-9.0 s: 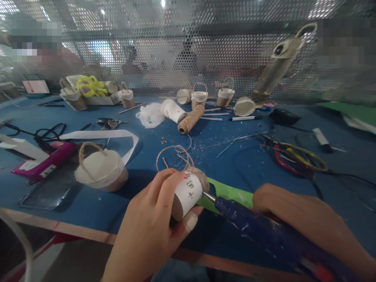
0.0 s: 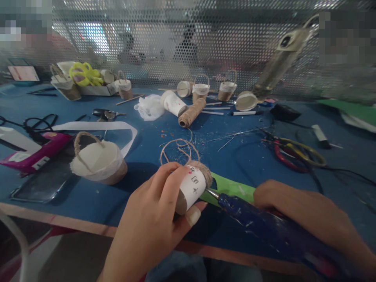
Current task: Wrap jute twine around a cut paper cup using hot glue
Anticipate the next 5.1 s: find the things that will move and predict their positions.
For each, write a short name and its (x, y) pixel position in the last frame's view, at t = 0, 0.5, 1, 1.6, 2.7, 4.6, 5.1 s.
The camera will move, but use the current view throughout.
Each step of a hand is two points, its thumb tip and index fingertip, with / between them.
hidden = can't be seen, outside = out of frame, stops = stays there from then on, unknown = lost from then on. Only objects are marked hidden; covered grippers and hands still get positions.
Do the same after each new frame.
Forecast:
left hand: (197, 198)/(189, 172) (196, 198)/(189, 171) (193, 197)/(190, 172) (191, 196)/(190, 173) (189, 195)/(190, 173) (192, 197)/(191, 173) (192, 197)/(189, 172)

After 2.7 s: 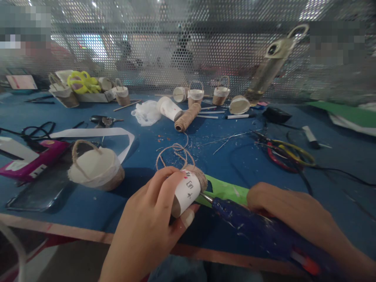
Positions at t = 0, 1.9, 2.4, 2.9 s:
right hand: (251, 202)/(254, 216) (253, 201)/(251, 215) (251, 202)/(251, 216) (260, 199)/(261, 221)

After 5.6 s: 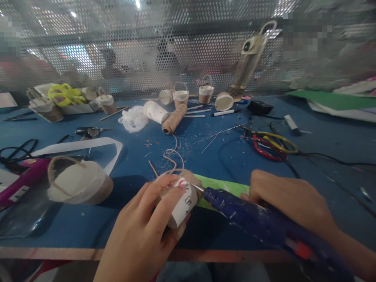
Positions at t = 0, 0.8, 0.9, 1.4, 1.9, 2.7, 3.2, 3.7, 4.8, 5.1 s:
white paper cup partly wrapped in twine: (184, 199) (181, 198) (180, 198) (176, 194) (175, 193) (186, 197) (181, 198) stops
dark blue hot glue gun: (269, 226) (271, 228) (271, 229) (262, 233) (241, 187) (223, 191) stops
strand of jute twine: (172, 161) (172, 161) (172, 161) (172, 161) (172, 161) (187, 164) (181, 166) (179, 163) (177, 166) (177, 166)
left hand: (174, 207)/(184, 189) (179, 207)/(178, 185) (180, 206)/(177, 183) (180, 205)/(171, 180) (176, 204)/(168, 179) (181, 209)/(179, 184) (182, 207)/(176, 182) (193, 218)/(175, 181) (180, 208)/(183, 186) (180, 207)/(184, 183)
right hand: (245, 191)/(252, 208) (249, 195)/(256, 213) (247, 196)/(257, 215) (250, 201)/(255, 219) (239, 191)/(220, 171) (209, 177)/(214, 181) (203, 188)/(206, 191) (204, 197)/(206, 204) (207, 199)/(210, 210) (208, 199)/(202, 210)

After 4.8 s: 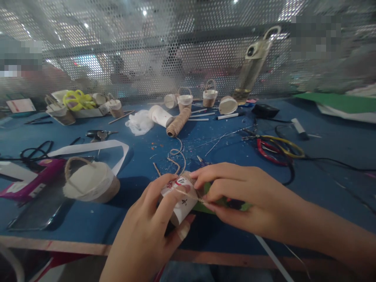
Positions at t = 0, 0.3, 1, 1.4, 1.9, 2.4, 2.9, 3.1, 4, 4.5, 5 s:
right hand: (209, 201)/(211, 211) (210, 200)/(204, 211) (205, 202)/(194, 207) (204, 202)/(190, 200) (205, 199)/(192, 199) (204, 203)/(198, 212) (203, 202)/(199, 205) (205, 203)/(201, 207) (205, 194)/(195, 195) (208, 189)/(197, 192) (205, 197)/(197, 202)

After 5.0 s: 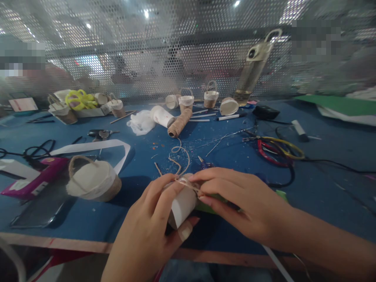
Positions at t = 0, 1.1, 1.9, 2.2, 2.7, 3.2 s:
strand of jute twine: (183, 170) (184, 169) (182, 168) (181, 168) (181, 167) (178, 160)
left hand: (189, 211)/(185, 185) (190, 213)/(187, 184) (189, 212)/(186, 183) (190, 212)/(181, 184) (185, 209)/(183, 185) (181, 208)/(184, 185)
right hand: (206, 196)/(199, 200) (206, 191)/(203, 193) (202, 208)/(200, 204) (204, 202)/(199, 204) (206, 209)/(196, 196) (211, 191)/(201, 180)

